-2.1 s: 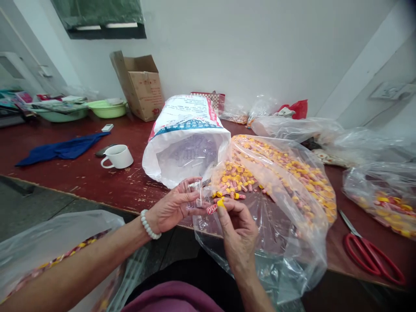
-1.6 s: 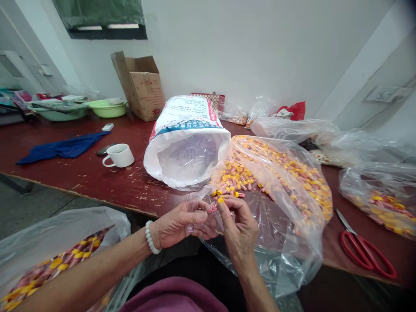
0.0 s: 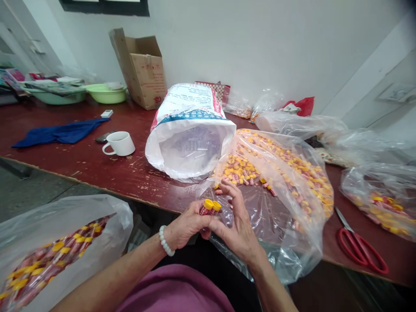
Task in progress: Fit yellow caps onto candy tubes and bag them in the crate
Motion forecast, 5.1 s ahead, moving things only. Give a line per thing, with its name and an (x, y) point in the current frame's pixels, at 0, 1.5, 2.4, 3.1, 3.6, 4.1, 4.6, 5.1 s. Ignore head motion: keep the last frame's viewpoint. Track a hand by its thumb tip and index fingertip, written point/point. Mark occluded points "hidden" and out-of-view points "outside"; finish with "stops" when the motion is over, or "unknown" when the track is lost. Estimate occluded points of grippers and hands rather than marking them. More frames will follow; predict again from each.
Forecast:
bunch of clear candy tubes: (209, 211) (191, 149) (199, 200) (170, 210) (61, 225) (44, 255) hidden hidden
pink candy with yellow cap: (207, 207) (191, 149) (194, 195) (158, 204) (43, 222) hidden hidden hidden
pink candy with yellow cap: hidden hidden (217, 199) (180, 205) (81, 213) hidden hidden hidden
left hand: (224, 220)/(221, 216) (196, 154)/(193, 153) (213, 215)/(212, 209) (181, 213)/(185, 205) (87, 225)/(87, 223) (55, 238)/(51, 235) (173, 154)/(181, 152) (186, 154)/(186, 152)
right hand: (209, 219)/(216, 192) (237, 185)/(233, 178) (221, 200)/(221, 191) (167, 231)/(185, 188) unknown

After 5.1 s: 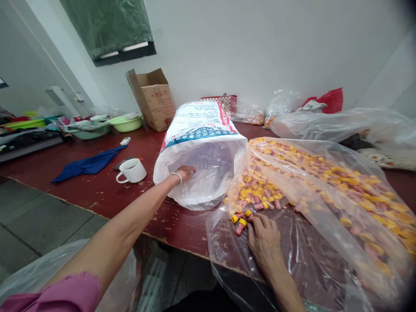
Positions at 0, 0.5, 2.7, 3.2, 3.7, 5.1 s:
bunch of clear candy tubes: hidden hidden (193, 243) (212, 212) (191, 235) (217, 274)
left hand: (195, 175)/(195, 172) (191, 179)/(190, 176) (198, 264)/(208, 243) (213, 223)/(220, 226) (205, 245)/(208, 230) (233, 292)/(231, 283)

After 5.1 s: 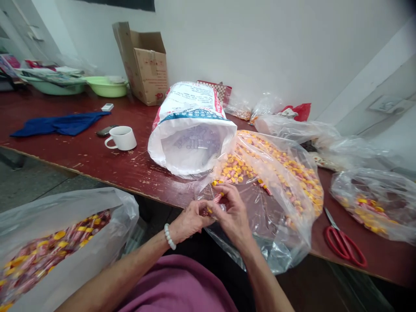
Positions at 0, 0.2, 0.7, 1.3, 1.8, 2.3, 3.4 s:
bunch of clear candy tubes: (208, 211) (204, 211) (200, 213) (191, 183) (204, 153) hidden (201, 201)
left hand: (217, 220)/(215, 217) (218, 223)/(215, 222) (211, 224)/(211, 220) (206, 184)/(202, 183) (207, 152)/(206, 153) unknown
right hand: (214, 200)/(216, 189) (196, 224)/(200, 197) (188, 237)/(196, 206) (222, 192)/(222, 190) (221, 192)/(224, 196) (225, 190)/(226, 194) (197, 215)/(206, 186)

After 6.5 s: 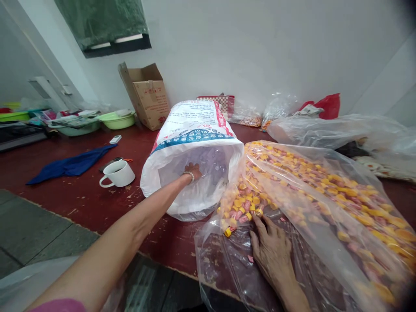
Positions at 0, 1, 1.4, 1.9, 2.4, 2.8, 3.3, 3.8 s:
bunch of clear candy tubes: hidden (188, 199) (191, 212) (182, 210) (192, 260) outside (197, 293) (194, 277)
pink candy with yellow cap: hidden hidden hidden (264, 217) (220, 266) (228, 264) (205, 278) (193, 256)
right hand: (256, 230)/(254, 215) (277, 233)/(275, 223) (268, 214)/(265, 202) (270, 223)/(263, 216) (212, 276)/(221, 264) (224, 276)/(230, 267) (204, 306)/(209, 268) (242, 219)/(252, 216)

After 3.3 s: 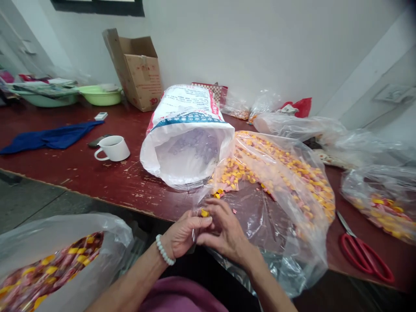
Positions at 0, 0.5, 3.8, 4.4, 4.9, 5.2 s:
bunch of clear candy tubes: (199, 223) (197, 213) (104, 232) hidden hidden hidden
pink candy with yellow cap: (204, 214) (196, 201) hidden hidden hidden hidden
left hand: (212, 220)/(214, 218) (202, 199)/(207, 202) (111, 223)/(127, 212) unknown
right hand: (203, 229)/(207, 210) (229, 187)/(236, 186) unknown

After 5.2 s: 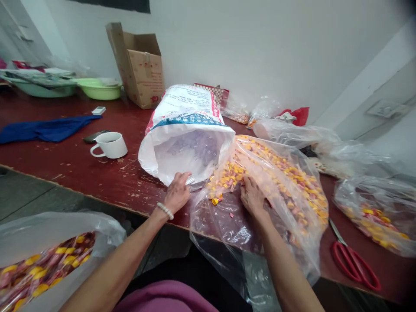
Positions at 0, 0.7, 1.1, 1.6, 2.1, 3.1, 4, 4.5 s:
clear plastic tube: (190, 184) (193, 217) (195, 226) (204, 233) (202, 241) (195, 159) (203, 214) (201, 221)
pink candy with yellow cap: hidden (247, 223) (247, 223) (244, 241) (214, 236) (196, 157) (202, 211) (201, 217)
pink candy with yellow cap: hidden hidden hidden hidden hidden (256, 216) (225, 210) (218, 222)
left hand: (186, 187)/(192, 177) (200, 216)/(202, 210) (207, 225)/(207, 216) (213, 238)/(212, 225) (216, 250)/(220, 238) (199, 161)/(198, 158) (218, 220)/(216, 212) (217, 228)/(218, 228)
right hand: (244, 186)/(243, 178) (245, 190)/(240, 192) (252, 219)/(252, 214) (237, 234)/(239, 232) (224, 228)/(219, 221) (255, 216)/(255, 210) (228, 212)/(227, 206) (225, 224)/(214, 213)

